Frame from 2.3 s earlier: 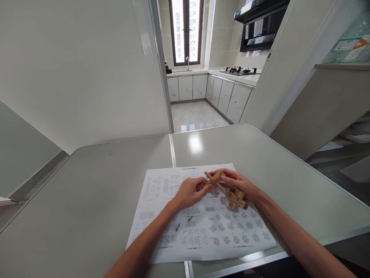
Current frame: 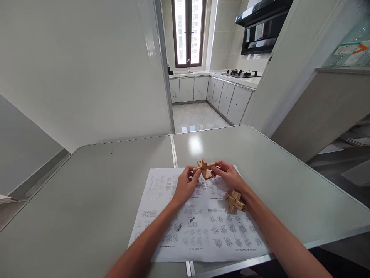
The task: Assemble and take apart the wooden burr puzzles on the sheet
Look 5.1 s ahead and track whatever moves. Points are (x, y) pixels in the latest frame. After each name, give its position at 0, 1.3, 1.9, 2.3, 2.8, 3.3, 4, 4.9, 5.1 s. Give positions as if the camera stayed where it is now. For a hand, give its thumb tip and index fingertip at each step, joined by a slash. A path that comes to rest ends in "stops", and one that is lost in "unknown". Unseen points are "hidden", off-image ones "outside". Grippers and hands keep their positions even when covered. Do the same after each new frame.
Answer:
flat wooden puzzle piece with side notch: (205, 168) (205, 170) (205, 170) (205, 169) (206, 170) (209, 174) (211, 173) (207, 173) (206, 175)
flat wooden puzzle piece with closed slot: (201, 168) (198, 172) (198, 172) (198, 172) (198, 174) (200, 176) (204, 178) (190, 166) (192, 166)
flat wooden puzzle piece with side notch: (206, 172) (205, 175) (206, 175) (205, 175) (205, 175) (201, 167) (204, 170) (189, 165) (191, 166)
left hand: (202, 170)/(200, 173) (212, 184)/(198, 163) (211, 183)/(198, 163) (210, 183)/(198, 163) (210, 182)/(199, 163) (210, 183)/(199, 162) (210, 185)/(204, 166) (199, 171)/(182, 160) (201, 172)/(184, 160)
right hand: (211, 168)/(211, 168) (210, 170)/(211, 171) (211, 170)/(210, 169) (211, 170)/(210, 169) (211, 170)/(210, 170) (215, 167)/(207, 163) (216, 173)/(204, 163) (205, 180)/(205, 164) (203, 185)/(202, 167)

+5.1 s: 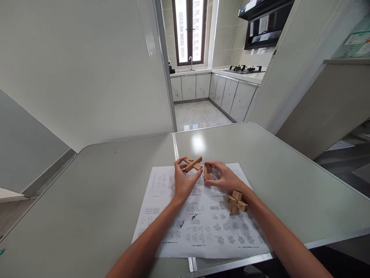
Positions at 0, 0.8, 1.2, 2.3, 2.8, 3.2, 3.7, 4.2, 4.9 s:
flat wooden puzzle piece with closed slot: (194, 164) (195, 164) (200, 167) (202, 169) (204, 170) stops
flat wooden puzzle piece with side notch: (193, 164) (194, 164) (201, 168) (204, 170) (206, 172) (204, 168) stops
left hand: (202, 170)/(186, 158) (203, 170)/(187, 159) (208, 175)/(193, 161) (211, 176)/(199, 163) stops
right hand: (205, 183)/(203, 164) (207, 172)/(204, 163) (211, 166)/(206, 162) (213, 167)/(209, 168) (214, 167)/(212, 171) (214, 167)/(212, 172) stops

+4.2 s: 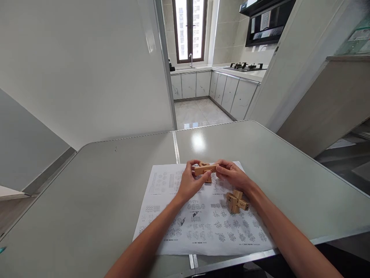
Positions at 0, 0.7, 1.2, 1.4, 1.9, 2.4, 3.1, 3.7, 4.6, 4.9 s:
flat wooden puzzle piece with closed slot: (205, 169) (206, 170) (206, 170) (205, 170) (205, 171) (206, 171) (206, 171) (211, 170) (213, 172) (214, 171)
flat wooden puzzle piece with side notch: (204, 166) (204, 166) (204, 166) (204, 166) (205, 166) (204, 166) (205, 166) (203, 171) (205, 175) (205, 174)
left hand: (210, 171)/(202, 164) (210, 172)/(201, 163) (209, 171)/(202, 164) (208, 171)/(203, 164) (209, 171)/(203, 164) (209, 171)/(203, 164) (209, 172)/(204, 164) (208, 173)/(212, 170) (207, 176)/(211, 178) (208, 176)/(210, 181)

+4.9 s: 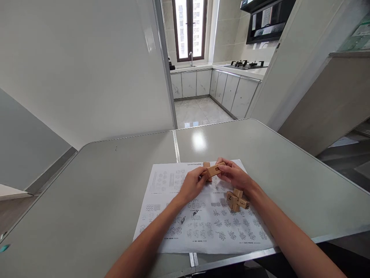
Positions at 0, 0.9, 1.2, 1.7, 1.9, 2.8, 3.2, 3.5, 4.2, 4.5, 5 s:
flat wooden puzzle piece with side notch: (208, 173) (208, 173) (208, 173) (208, 173) (208, 173) (208, 173) (208, 173) (207, 172) (206, 170) (203, 166) (195, 165)
flat wooden puzzle piece with closed slot: (214, 170) (223, 167) (223, 178) (213, 179) (217, 176) (218, 177) (217, 177) (216, 179) (211, 172) (208, 174) (200, 166)
flat wooden puzzle piece with side notch: (205, 173) (205, 166) (201, 165) (198, 163) (200, 163) (201, 168) (202, 173) hidden hidden hidden hidden
left hand: (208, 175)/(210, 179) (208, 169)/(210, 173) (204, 169)/(207, 168) (202, 168)/(205, 160) (202, 168)/(205, 159) (203, 172)/(205, 160) (206, 175)/(209, 164) (201, 172)/(206, 163) (215, 183)/(211, 163) (212, 180)/(211, 164) (206, 180)/(211, 169)
right hand: (218, 165)/(220, 170) (222, 158)/(224, 165) (216, 159)/(223, 171) (212, 162)/(212, 164) (214, 160)/(214, 163) (215, 162)/(214, 163) (213, 164)/(212, 164) (210, 168)/(210, 166) (214, 163)/(214, 164) stops

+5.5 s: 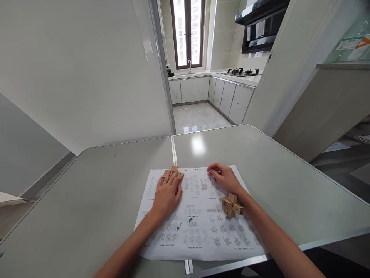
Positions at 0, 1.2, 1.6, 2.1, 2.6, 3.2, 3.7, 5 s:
flat wooden puzzle piece with side notch: (168, 174) (155, 179) (162, 182) stops
flat wooden puzzle piece with closed slot: (173, 172) hidden (166, 186) stops
notched square wooden burr bar: (234, 207) (232, 207) (213, 212) (200, 215) (202, 216) (203, 216) (203, 217) (200, 224)
notched square wooden burr bar: (231, 205) (230, 205) (213, 206) (200, 209) (202, 210) (204, 210) (205, 210) (199, 203)
notched square wooden burr bar: (229, 205) (227, 207) (209, 207) (197, 210) (199, 212) (201, 211) (201, 212) (197, 203)
left hand: (179, 186)/(184, 176) (176, 188)/(179, 175) (201, 220)/(199, 192) (206, 229)/(206, 207) (209, 230)/(204, 210) (212, 223)/(202, 214) (212, 227)/(206, 209) (193, 195)/(196, 214)
right hand: (210, 169)/(208, 171) (236, 208)/(236, 202) (220, 210)/(217, 207) (206, 219)/(203, 212) (209, 220)/(207, 218) (209, 220)/(209, 212) (211, 219)/(209, 210) (201, 229)/(201, 223)

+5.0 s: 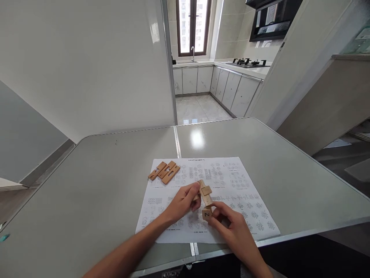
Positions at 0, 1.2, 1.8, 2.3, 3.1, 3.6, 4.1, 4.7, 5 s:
notched square wooden burr bar: (207, 210) (203, 210) (208, 216) (208, 216) (208, 216) (208, 216) (208, 216) (204, 218) (203, 213)
notched square wooden burr bar: (206, 191) (203, 188) (215, 198) (220, 200) (216, 205) (212, 200) (209, 204) (202, 202) (207, 199)
notched square wooden burr bar: (203, 191) (199, 186) (207, 194) (211, 196) (210, 195) (200, 184) stops
left hand: (200, 183)/(201, 201) (198, 181)/(198, 195) (211, 202)/(218, 193) (211, 205)/(215, 196) (208, 201)/(211, 194) (201, 186)/(199, 184) stops
right hand: (206, 215)/(205, 210) (205, 210)/(208, 208) (215, 205)/(211, 206) (220, 208)/(207, 202) (214, 208)/(211, 208) (214, 206)/(214, 205) (206, 214)/(208, 201) (208, 227)/(197, 209) (204, 219)/(203, 203)

